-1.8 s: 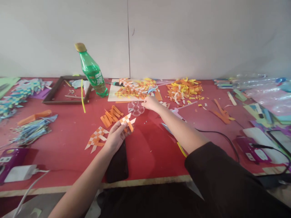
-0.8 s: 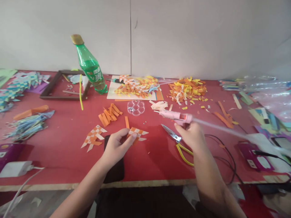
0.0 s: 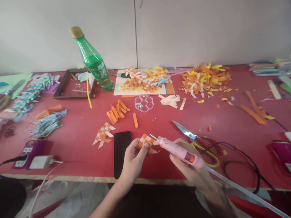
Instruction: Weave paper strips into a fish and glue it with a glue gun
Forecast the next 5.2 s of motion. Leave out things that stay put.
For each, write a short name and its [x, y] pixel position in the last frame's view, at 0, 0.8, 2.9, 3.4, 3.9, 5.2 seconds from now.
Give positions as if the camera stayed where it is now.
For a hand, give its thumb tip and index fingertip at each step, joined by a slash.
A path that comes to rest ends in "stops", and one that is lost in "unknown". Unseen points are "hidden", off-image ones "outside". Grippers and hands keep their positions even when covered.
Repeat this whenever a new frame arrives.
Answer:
orange and white woven paper fish: [146, 143] [143, 132] [142, 133] [143, 133] [144, 133] [146, 134]
pink hot glue gun: [181, 153] [170, 146] [167, 145] [168, 146] [194, 116] [191, 115]
left hand: [148, 141]/[149, 144] [144, 133]/[144, 134] [144, 134]/[145, 135] [144, 134]/[145, 134] [144, 134]/[144, 135] [146, 136]/[146, 137]
right hand: [173, 152]/[170, 152] [168, 147]/[167, 150] [165, 146]/[168, 152] [168, 147]/[169, 153] [191, 124]/[193, 122] [153, 118]/[154, 117]

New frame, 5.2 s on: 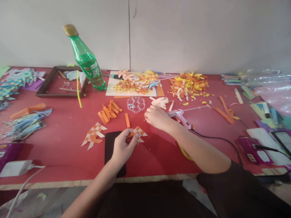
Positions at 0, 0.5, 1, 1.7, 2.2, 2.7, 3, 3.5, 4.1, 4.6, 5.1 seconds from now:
orange and white woven paper fish: [138, 133] [137, 133] [136, 132] [136, 132] [136, 132] [137, 134] [137, 134] [137, 135] [140, 142] [140, 141] [140, 139]
left hand: [138, 135]/[138, 135] [138, 133]/[138, 133] [138, 134]/[138, 135] [137, 135]/[138, 136] [137, 135]/[138, 136] [139, 136]/[140, 138] [139, 136]/[140, 138] [141, 137]/[142, 138] [138, 137]/[137, 130] [138, 136]/[140, 135] [131, 136]/[140, 136]
right hand: [144, 118]/[146, 117] [143, 125]/[144, 128] [142, 129]/[140, 132] [142, 130]/[139, 128] [140, 130]/[138, 129] [142, 132]/[141, 133] [142, 132]/[142, 134] [144, 132]/[142, 134] [148, 134]/[144, 134] [149, 135]/[145, 135] [148, 140]/[149, 141]

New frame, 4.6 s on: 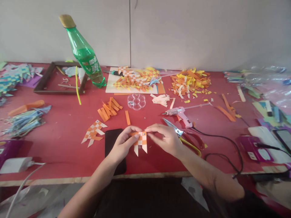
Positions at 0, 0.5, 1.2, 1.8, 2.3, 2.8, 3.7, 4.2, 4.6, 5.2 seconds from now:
orange and white woven paper fish: [141, 139] [140, 136] [137, 133] [138, 130] [135, 129] [135, 131] stops
pink hot glue gun: [179, 112] [179, 112] [178, 112] [187, 108] [177, 137] [159, 143] [160, 143] [161, 143] [160, 142] [183, 108]
left hand: [139, 134]/[140, 133] [131, 134]/[140, 133] [141, 135]/[136, 134] [135, 129]/[132, 128] [135, 132]/[132, 131] [136, 131]/[133, 131] [136, 132]/[135, 132] [136, 132]/[134, 132] [136, 132]/[134, 132] [134, 129]/[130, 129]
right hand: [149, 133]/[146, 132] [149, 137]/[149, 139] [180, 114]/[183, 115] [182, 117]/[184, 114] [166, 138]/[162, 137] [161, 143]/[157, 141] [161, 142]/[159, 144] [162, 141]/[160, 144] [162, 142]/[161, 145] [179, 112]/[187, 118]

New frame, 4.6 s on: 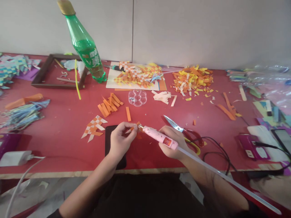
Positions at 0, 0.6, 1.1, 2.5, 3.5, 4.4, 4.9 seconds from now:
pink hot glue gun: [161, 139] [185, 105] [182, 107] stops
right hand: [163, 138]/[162, 141] [181, 110]/[188, 116] [182, 108]/[182, 107] [142, 125]/[141, 128] [141, 129]/[140, 127] [144, 130]/[142, 130] [144, 130]/[143, 131]

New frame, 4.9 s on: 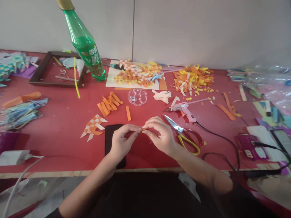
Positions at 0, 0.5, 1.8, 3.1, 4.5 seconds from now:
left hand: [139, 131]/[140, 131] [139, 131]/[140, 132] [139, 126]/[133, 120] [139, 128]/[136, 124] [138, 124]/[136, 120]
right hand: [144, 130]/[143, 130] [144, 130]/[144, 130] [152, 119]/[146, 116] unknown

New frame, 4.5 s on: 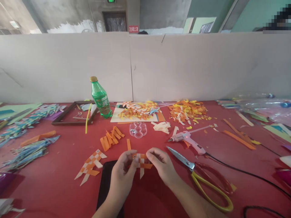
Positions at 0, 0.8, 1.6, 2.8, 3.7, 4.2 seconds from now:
orange and white woven paper fish: [141, 162] [108, 152] [95, 162] hidden [94, 161] [94, 161]
orange paper strip: hidden hidden hidden [116, 134] [138, 159] [145, 165]
left hand: [138, 157]/[137, 153] [108, 148]/[106, 143] [95, 148]/[95, 144] [115, 135]/[115, 130] [143, 157]/[136, 155] [147, 162]/[145, 160]
right hand: [146, 152]/[147, 160] [149, 150]/[150, 160] [146, 154]/[149, 164] [143, 172]/[148, 181] [147, 160]/[146, 160] [147, 163]/[146, 160]

